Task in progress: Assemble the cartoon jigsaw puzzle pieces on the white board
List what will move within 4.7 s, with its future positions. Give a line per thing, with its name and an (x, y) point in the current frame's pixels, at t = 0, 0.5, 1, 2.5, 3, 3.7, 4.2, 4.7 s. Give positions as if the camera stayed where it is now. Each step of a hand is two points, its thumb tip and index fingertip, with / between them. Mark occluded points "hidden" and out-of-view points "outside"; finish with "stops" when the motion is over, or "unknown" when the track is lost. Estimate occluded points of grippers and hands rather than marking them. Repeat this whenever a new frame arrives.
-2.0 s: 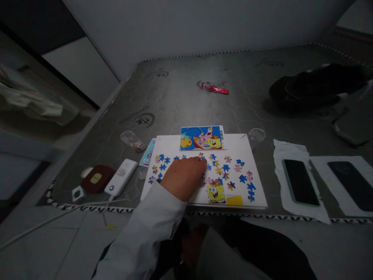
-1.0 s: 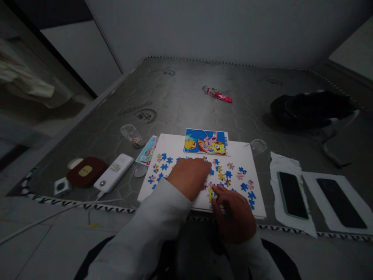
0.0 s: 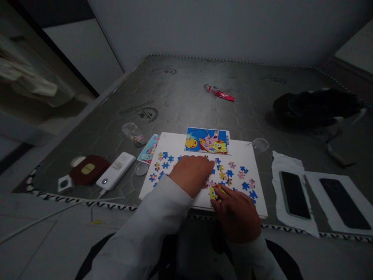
left hand: (206, 181)/(209, 173) (206, 183)/(209, 173) (205, 182)/(208, 173) (200, 183)/(200, 176) (201, 182)/(201, 175) (202, 172)/(201, 174) (206, 172)/(197, 166) (204, 180)/(196, 171)
right hand: (215, 202)/(214, 197) (215, 201)/(214, 196) (216, 201)/(215, 202) (215, 203)/(213, 202) (216, 206)/(214, 203) (217, 206)/(216, 207) (217, 206)/(215, 200) (217, 206)/(215, 201)

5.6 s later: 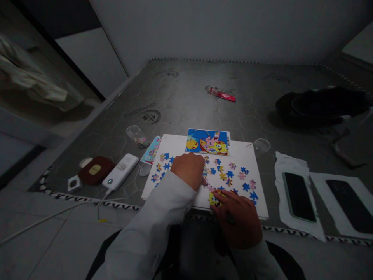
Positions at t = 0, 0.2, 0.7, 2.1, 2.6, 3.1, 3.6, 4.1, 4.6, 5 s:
left hand: (204, 183)/(199, 174) (204, 183)/(200, 174) (201, 176)/(197, 171) (154, 171)/(147, 167) (149, 178)/(144, 170) (154, 178)/(148, 169) (159, 175)/(156, 169) (167, 175)/(164, 169) (166, 166)/(170, 164) (173, 170)/(177, 163)
right hand: (216, 206)/(214, 203) (216, 207)/(215, 207) (218, 205)/(218, 208) (182, 236)/(189, 257) (177, 235)/(181, 255) (175, 234)/(180, 254) (177, 234)/(182, 254) (180, 232)/(184, 255) (183, 231)/(190, 254) (185, 231)/(192, 256)

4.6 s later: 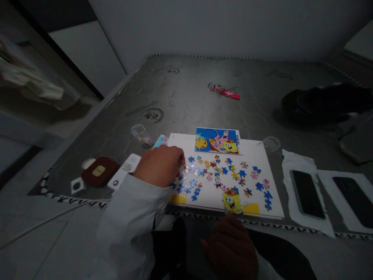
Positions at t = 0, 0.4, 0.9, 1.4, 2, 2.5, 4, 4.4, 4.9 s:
pink jigsaw puzzle piece: (218, 185) (218, 185) (218, 185) (218, 185) (218, 185) (218, 185) (224, 182) stops
left hand: (177, 166)/(181, 164) (185, 170)/(188, 163) (187, 167)/(183, 164) (182, 164)/(182, 164) (189, 175)/(186, 171) (213, 179)/(211, 174) (221, 180)/(216, 172) (221, 177)/(217, 171) (224, 178)/(220, 170)
right hand: (202, 234)/(212, 258) (205, 234)/(215, 260) (203, 233)/(213, 257) outside/(174, 276) (178, 252)/(182, 250) (179, 243)/(186, 253) (234, 206)/(224, 204) (239, 205)/(231, 210) (235, 204)/(230, 205)

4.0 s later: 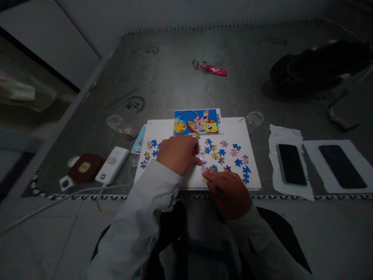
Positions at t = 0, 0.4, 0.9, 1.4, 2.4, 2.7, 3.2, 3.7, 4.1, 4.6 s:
left hand: (200, 162)/(195, 154) (199, 158)/(195, 153) (202, 159)/(199, 152) (201, 162)/(199, 153) (201, 158)/(201, 159) (201, 160)/(201, 159) (201, 161)/(201, 157) (202, 153)/(198, 153) stops

